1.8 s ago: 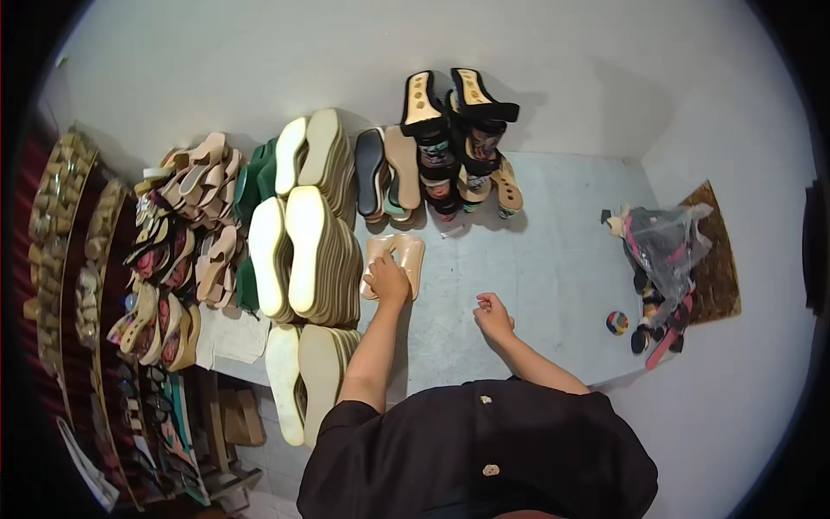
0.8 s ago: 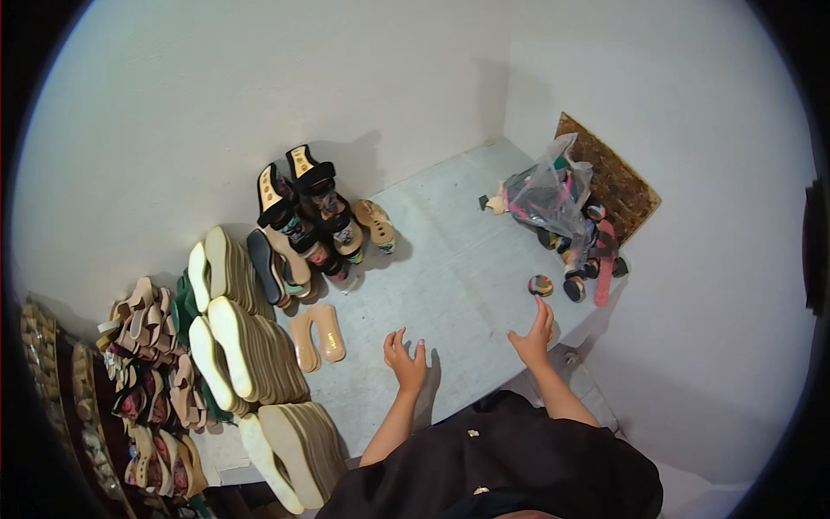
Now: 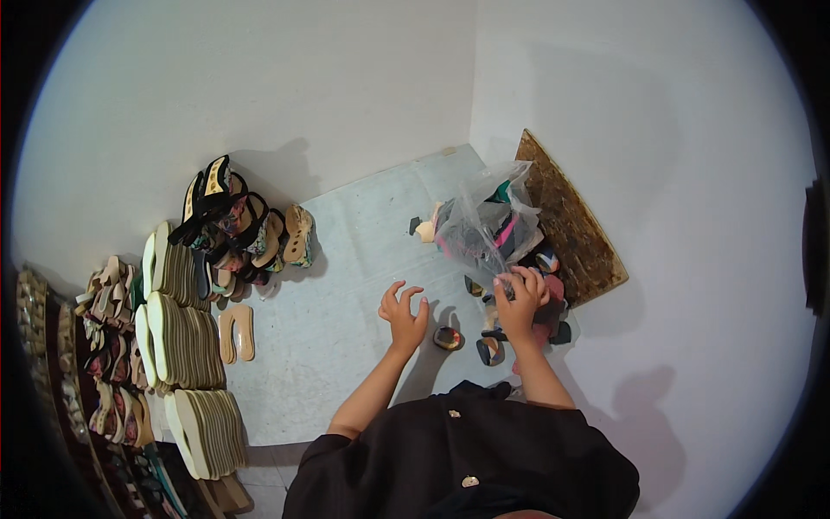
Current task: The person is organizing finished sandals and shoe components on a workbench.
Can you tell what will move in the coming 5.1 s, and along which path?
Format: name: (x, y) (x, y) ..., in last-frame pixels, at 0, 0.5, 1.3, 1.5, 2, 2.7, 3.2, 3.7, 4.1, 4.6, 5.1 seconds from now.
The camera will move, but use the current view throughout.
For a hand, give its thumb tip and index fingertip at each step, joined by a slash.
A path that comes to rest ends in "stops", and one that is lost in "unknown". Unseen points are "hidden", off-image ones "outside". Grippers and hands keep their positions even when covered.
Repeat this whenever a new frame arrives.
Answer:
clear plastic bag of scraps: (485, 227) (485, 230) (498, 198) (502, 196) (495, 199) (493, 206) (489, 194) (490, 196) (486, 178) (485, 178) (482, 197)
small black scrap: (415, 224) (415, 224) (421, 219) (431, 225) (461, 244) (458, 247) (465, 232) (475, 214) (485, 194) stops
beige strap scrap: (425, 231) (425, 231) (425, 231) (425, 231) (425, 231) (431, 217) (463, 159) (473, 203) (467, 200) (469, 196) (477, 187)
left hand: (425, 302)/(421, 291) (415, 275)/(412, 263) (434, 235)/(432, 216) (424, 238)/(425, 223) (455, 242)/(449, 222) (429, 224)/(428, 221) (452, 152)/(465, 143) (462, 195)/(461, 195) (461, 185)/(449, 200) (445, 175)/(452, 194) (463, 201)/(464, 195)
right hand: (496, 285)/(500, 281) (504, 240)/(529, 217) (531, 164)/(532, 164) (534, 156)/(537, 157) (513, 161)/(526, 139) (442, 274)/(437, 257) (452, 262)/(452, 262) (458, 275)/(457, 273) (480, 202)/(485, 191) (464, 204)/(465, 184) (481, 166)/(489, 154)

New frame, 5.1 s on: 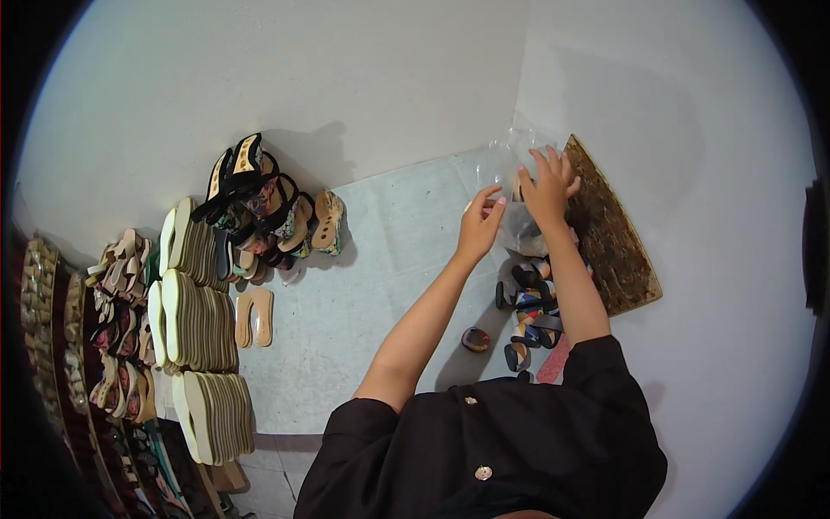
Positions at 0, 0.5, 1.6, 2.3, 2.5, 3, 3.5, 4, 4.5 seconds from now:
red multicolored heel block: (476, 340) (476, 340) (402, 355) (412, 354) (409, 351) (413, 351) (417, 353) (423, 350) (405, 339)
brownish multicolored heel block: hidden (569, 302) (457, 363) (461, 361) (461, 361) (462, 353) (453, 355) (446, 353) (428, 339)
left hand: (503, 201)/(503, 195) (473, 310)/(462, 297) (411, 351)/(403, 344) (403, 341)/(426, 347) (398, 339)/(425, 345) (429, 359)/(407, 336) (424, 372)/(415, 341) (430, 368)/(418, 335) (415, 358)/(401, 328)
right hand: (523, 168)/(532, 156) (561, 299)/(568, 290) (472, 368)/(464, 357) (456, 371)/(479, 339) (462, 366)/(475, 339) (464, 366)/(467, 338) (455, 369)/(458, 337) (446, 368)/(461, 342) (432, 355)/(444, 331)

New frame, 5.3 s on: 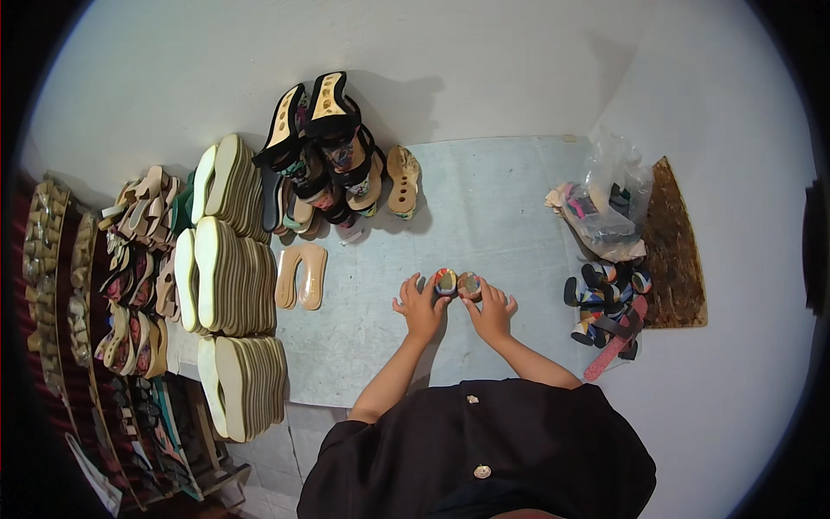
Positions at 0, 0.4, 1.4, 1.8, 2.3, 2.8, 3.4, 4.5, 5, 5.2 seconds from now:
red multicolored heel block: (445, 282) (376, 274) (353, 248) stops
brownish multicolored heel block: (468, 284) (428, 269) (373, 244) stops
blue multicolored heel block: (585, 333) (585, 333) (585, 333) (585, 333) (585, 333) (585, 333) (585, 331) (534, 349) (500, 336) (495, 334)
multicolored heel block: hidden hidden hidden hidden hidden (595, 331) (595, 335) (558, 344) stops
left hand: (448, 301)/(436, 279) (384, 292)/(367, 272) (365, 266)/(347, 247) (372, 284)/(350, 266) (449, 315)/(448, 304) (545, 339)/(552, 319) (569, 339)/(578, 317) (521, 357)/(528, 331) (508, 336)/(489, 321) (501, 333)/(476, 320)
right hand: (466, 303)/(481, 280) (429, 287)/(443, 263) (377, 263)/(390, 239) (397, 293)/(408, 272) (521, 324)/(524, 327) (575, 347)/(598, 330) (579, 351)/(600, 334) (548, 355)/(567, 337) (566, 341)/(559, 339) (557, 340)/(556, 337)

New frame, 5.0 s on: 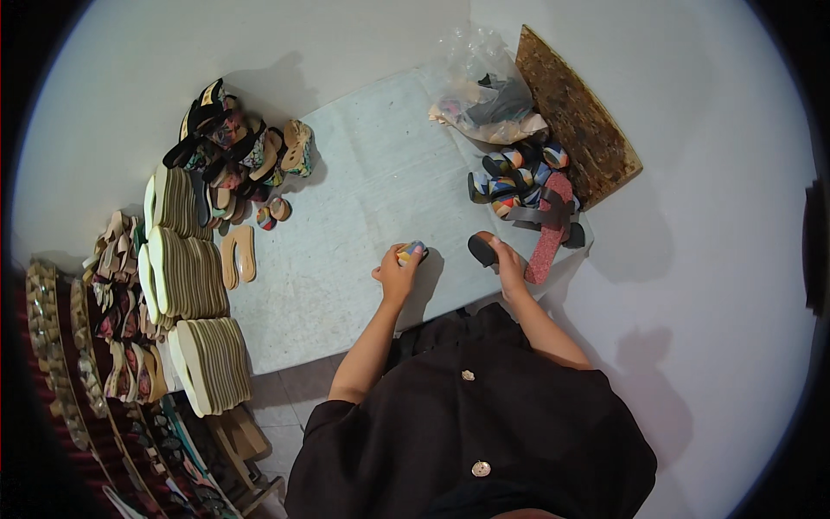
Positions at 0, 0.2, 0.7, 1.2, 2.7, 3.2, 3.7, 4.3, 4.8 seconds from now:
blue multicolored heel block: (411, 253) (405, 252) (392, 267) (348, 277) (287, 285) (257, 216) (265, 210) stops
multicolored heel block: (484, 248) (479, 244) (448, 258) (391, 266) (317, 266) (283, 202) stops
left hand: (425, 253)/(406, 246) (418, 253)/(392, 247) (414, 274)/(379, 262) (371, 283)/(344, 269) (314, 294)/(296, 275) (281, 222)/(262, 212) (287, 214)/(268, 205) stops
right hand: (489, 243)/(486, 245) (479, 244)/(482, 244) (440, 275)/(460, 248) (394, 280)/(404, 254) (334, 281)/(339, 258) (297, 219)/(308, 197) (288, 212)/(302, 192) stops

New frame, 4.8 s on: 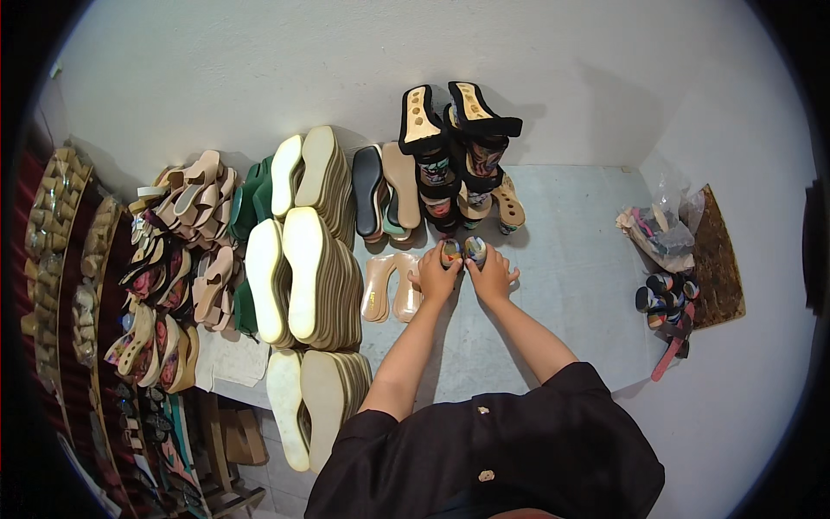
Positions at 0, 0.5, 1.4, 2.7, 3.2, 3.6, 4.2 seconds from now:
blue and yellow patterned heel block: (646, 300) (646, 300) (646, 300) (616, 316) (609, 336) (609, 337) (595, 343)
red and yellow patterned heel block: (656, 319) (656, 319) (656, 319) (654, 328) (655, 328) (644, 334) (626, 347)
left hand: (460, 264)/(440, 244) (471, 298)/(453, 276) (529, 339)/(524, 322) (611, 333)/(605, 303) (600, 351)/(593, 326) (599, 354)/(598, 322) (588, 360)/(581, 332)
right hand: (469, 265)/(487, 246) (483, 286)/(505, 264) (584, 343)/(597, 334) (639, 342)/(654, 325) (643, 340)/(653, 323) (628, 342)/(641, 320) (611, 359)/(620, 334)

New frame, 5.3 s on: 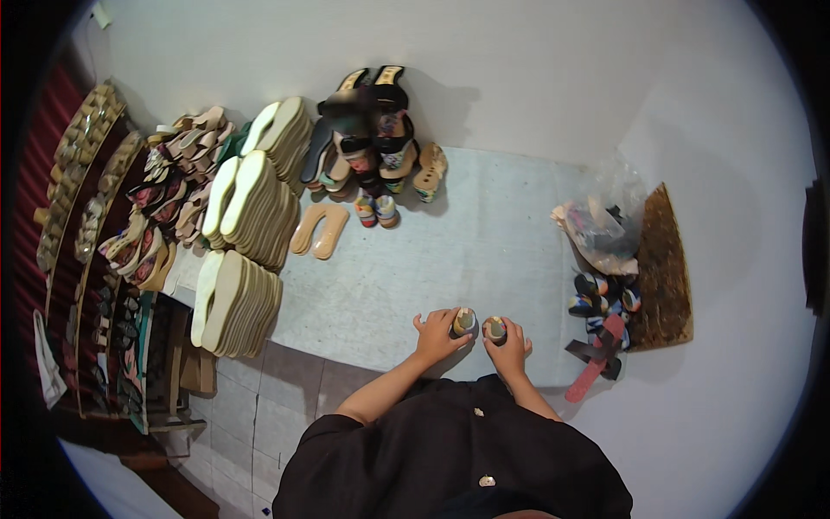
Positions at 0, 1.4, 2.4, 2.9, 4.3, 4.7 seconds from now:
blue and yellow patterned heel block: (463, 322) (347, 190) (364, 198) stops
red and yellow patterned heel block: (495, 330) (392, 194) stops
left hand: (470, 339)/(458, 310) (364, 208)/(343, 188) (378, 212)/(366, 196) (380, 213)/(366, 197) (504, 304)/(501, 302) (565, 311)/(558, 298)
right hand: (485, 341)/(501, 320) (396, 210)/(412, 197) (387, 207)/(404, 196) (385, 209)/(401, 195) (542, 334)/(554, 325) (585, 337)/(595, 327)

